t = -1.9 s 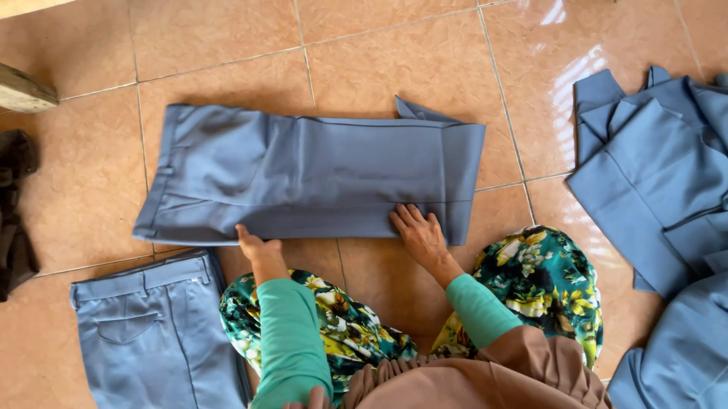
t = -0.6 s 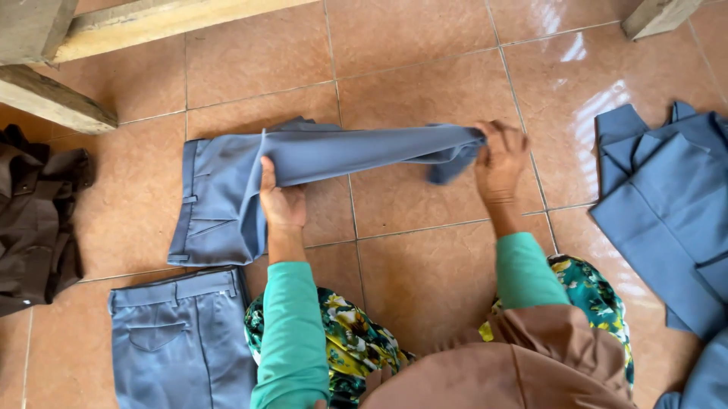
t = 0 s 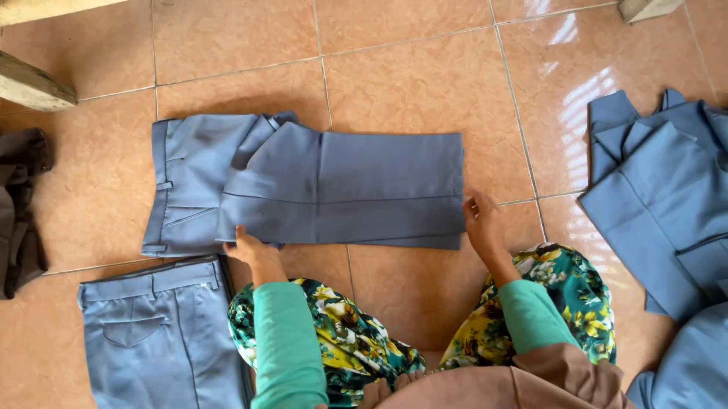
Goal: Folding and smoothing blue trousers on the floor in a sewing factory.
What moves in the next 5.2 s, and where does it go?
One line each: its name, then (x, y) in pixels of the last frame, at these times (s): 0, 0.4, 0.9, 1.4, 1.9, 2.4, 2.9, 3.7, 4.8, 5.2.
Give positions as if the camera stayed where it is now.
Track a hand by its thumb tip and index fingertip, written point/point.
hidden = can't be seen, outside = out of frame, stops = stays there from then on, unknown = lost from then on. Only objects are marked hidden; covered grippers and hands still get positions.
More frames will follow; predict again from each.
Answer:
blue trousers: (307, 187) (309, 190) (313, 188) (308, 195) (310, 192) (321, 194) (332, 191) (332, 191) (400, 187) (450, 181)
left hand: (239, 219)/(226, 239) (362, 234)/(363, 233) (314, 211)/(318, 214) (296, 221)/(281, 235) (305, 229)/(297, 244) (336, 245)/(330, 266) (389, 202)/(388, 191) (421, 194)/(412, 171) (461, 205)/(447, 182) (527, 202)/(518, 179)
right hand: (464, 208)/(461, 196) (447, 211)/(460, 200) (463, 226)/(474, 211) (456, 233)/(468, 220) (448, 219)/(467, 217) (474, 205)/(492, 188) (441, 180)/(446, 164) (427, 187)/(433, 165) (612, 191)/(613, 179) (662, 156)/(659, 137)

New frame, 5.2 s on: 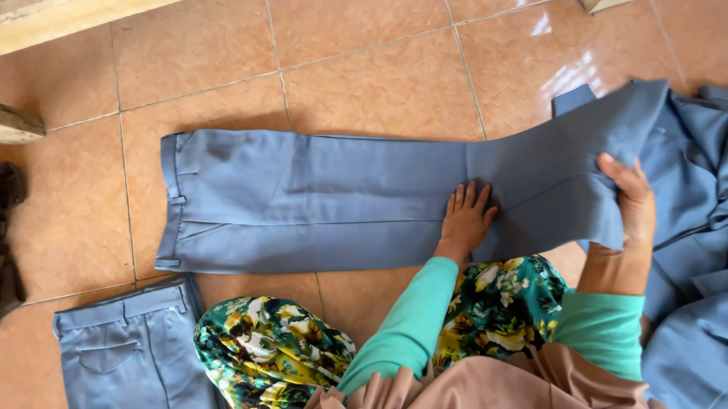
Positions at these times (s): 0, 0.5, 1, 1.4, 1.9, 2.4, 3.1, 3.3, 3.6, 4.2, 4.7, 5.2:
blue trousers: (392, 199) (322, 204) (312, 207) (318, 202) (318, 202) (318, 202) (347, 225) (381, 229) (356, 229) (366, 228) (374, 226) (374, 226)
left hand: (492, 210)/(483, 186) (313, 197)/(332, 199) (324, 228)/(313, 220) (375, 218)/(368, 196) (389, 190)/(384, 169) (360, 211)/(347, 189) (369, 249)/(357, 230) (420, 258)/(413, 237) (355, 232)/(379, 225) (302, 263)/(295, 256) (328, 277)/(306, 255) (358, 265)/(340, 245)
right hand: (603, 167)/(602, 146) (341, 206)/(357, 179) (430, 213)/(427, 201) (382, 213)/(385, 192) (404, 185)/(415, 161) (474, 183)/(489, 165) (487, 228)/(485, 224) (463, 226)/(464, 214) (353, 243)/(363, 226) (404, 270)/(411, 244) (409, 263)/(409, 238) (429, 258)/(445, 237)

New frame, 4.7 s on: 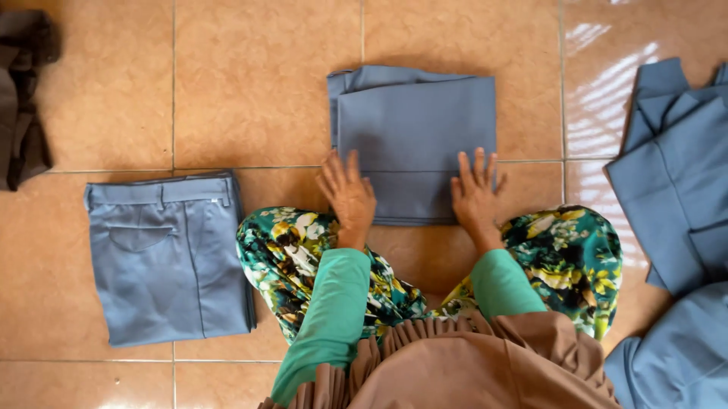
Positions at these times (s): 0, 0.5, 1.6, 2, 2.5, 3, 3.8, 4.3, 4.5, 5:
blue trousers: (413, 145) (413, 145) (413, 145) (415, 142) (415, 142) (416, 136) (423, 153) (361, 186) (366, 158) (409, 132)
left hand: (369, 181)/(354, 152) (402, 173)/(389, 149) (403, 92)/(395, 66) (408, 89)/(401, 65) (409, 91)/(400, 66) (407, 93)/(398, 67) (372, 176)/(345, 172) (332, 178)/(306, 178) (384, 115)/(335, 121) (395, 186)/(397, 200)
right hand: (453, 180)/(460, 153) (473, 178)/(494, 160) (457, 85)/(459, 68) (437, 72)/(456, 76) (484, 43)/(491, 52) (470, 110)/(483, 87) (444, 233)/(458, 179) (426, 228)/(418, 217) (423, 209)/(425, 195) (449, 191)/(468, 167)

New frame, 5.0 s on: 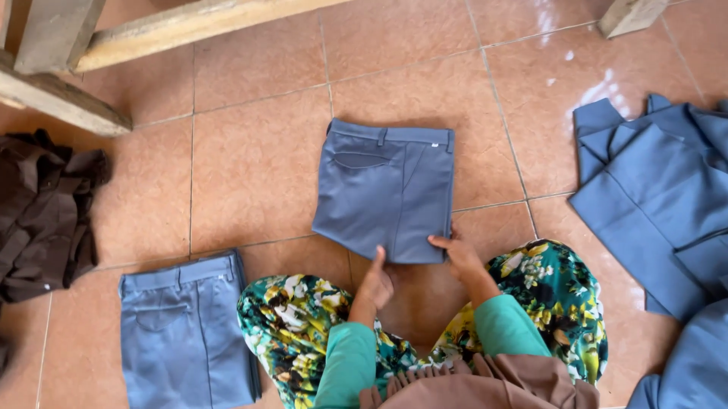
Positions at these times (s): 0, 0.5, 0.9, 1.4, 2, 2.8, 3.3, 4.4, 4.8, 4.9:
blue trousers: (387, 191) (393, 193) (398, 191) (401, 192) (399, 193) (396, 201) (403, 206) (406, 188) stops
left hand: (378, 238)/(387, 253) (337, 258)/(322, 245) (333, 252)/(331, 245) (338, 250)/(335, 248) (332, 250)/(331, 252) (340, 202)/(331, 207) (347, 189)/(339, 187) (418, 191)/(410, 169) (377, 201)/(368, 182) (379, 210)/(366, 191)
right hand: (428, 237)/(444, 215) (465, 243)/(467, 232) (462, 262)/(471, 256) (470, 259)/(476, 256) (474, 262)/(479, 259) (457, 190)/(460, 195) (464, 176)/(469, 181) (424, 180)/(439, 160) (431, 193)/(443, 173) (439, 195)/(449, 175)

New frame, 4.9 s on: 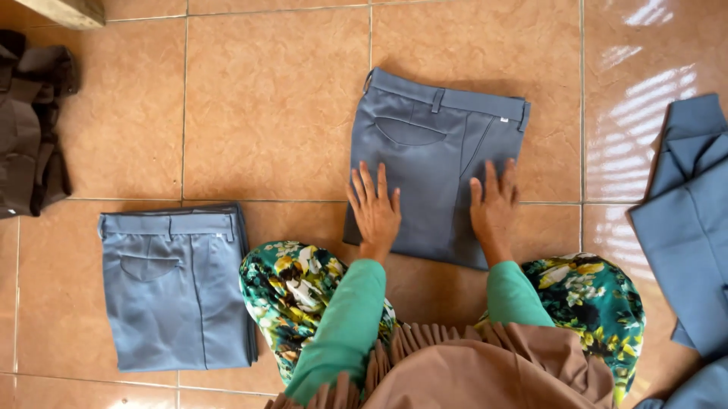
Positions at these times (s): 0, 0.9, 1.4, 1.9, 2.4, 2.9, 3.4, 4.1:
blue trousers: (432, 168) (403, 210) (156, 264) (179, 299) stops
left hand: (398, 191)/(386, 168) (380, 274)/(380, 262) (91, 383)/(103, 355) (210, 363)/(208, 360) (220, 361)/(195, 381) (217, 363)/(183, 381) (189, 271)/(150, 271) (278, 228)/(246, 211)
right hand: (473, 183)/(491, 161) (495, 197)/(491, 189) (199, 171)/(199, 150) (200, 240)/(215, 209) (218, 243)/(213, 203) (225, 241)/(213, 219) (195, 263)/(176, 236) (300, 226)/(298, 195)

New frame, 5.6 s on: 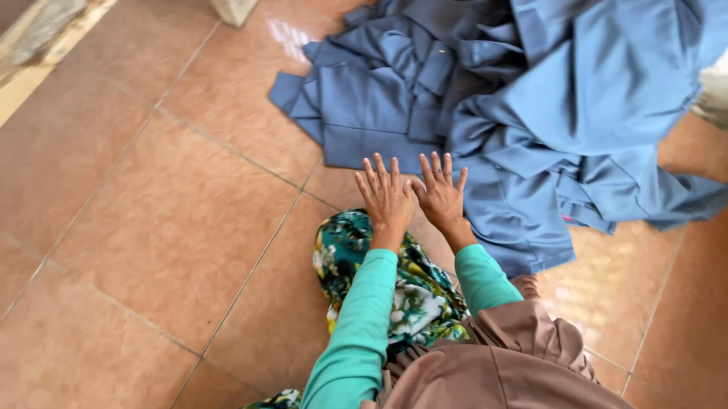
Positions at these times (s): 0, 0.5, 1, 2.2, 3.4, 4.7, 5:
blue trousers: (569, 119) (592, 96) (526, 116) (481, 141) (453, 123) (383, 154) (372, 178)
left hand: (408, 183)/(392, 160) (443, 184)/(430, 173) (443, 164)/(429, 139) (298, 137)/(286, 141) (311, 180)/(302, 146) (239, 189)/(245, 206) (221, 205)/(226, 221)
right hand: (411, 183)/(422, 156) (474, 149)/(476, 144) (425, 194)/(423, 195) (426, 162)/(425, 135) (352, 152)/(350, 119) (288, 216)/(286, 198) (295, 245)/(283, 214)

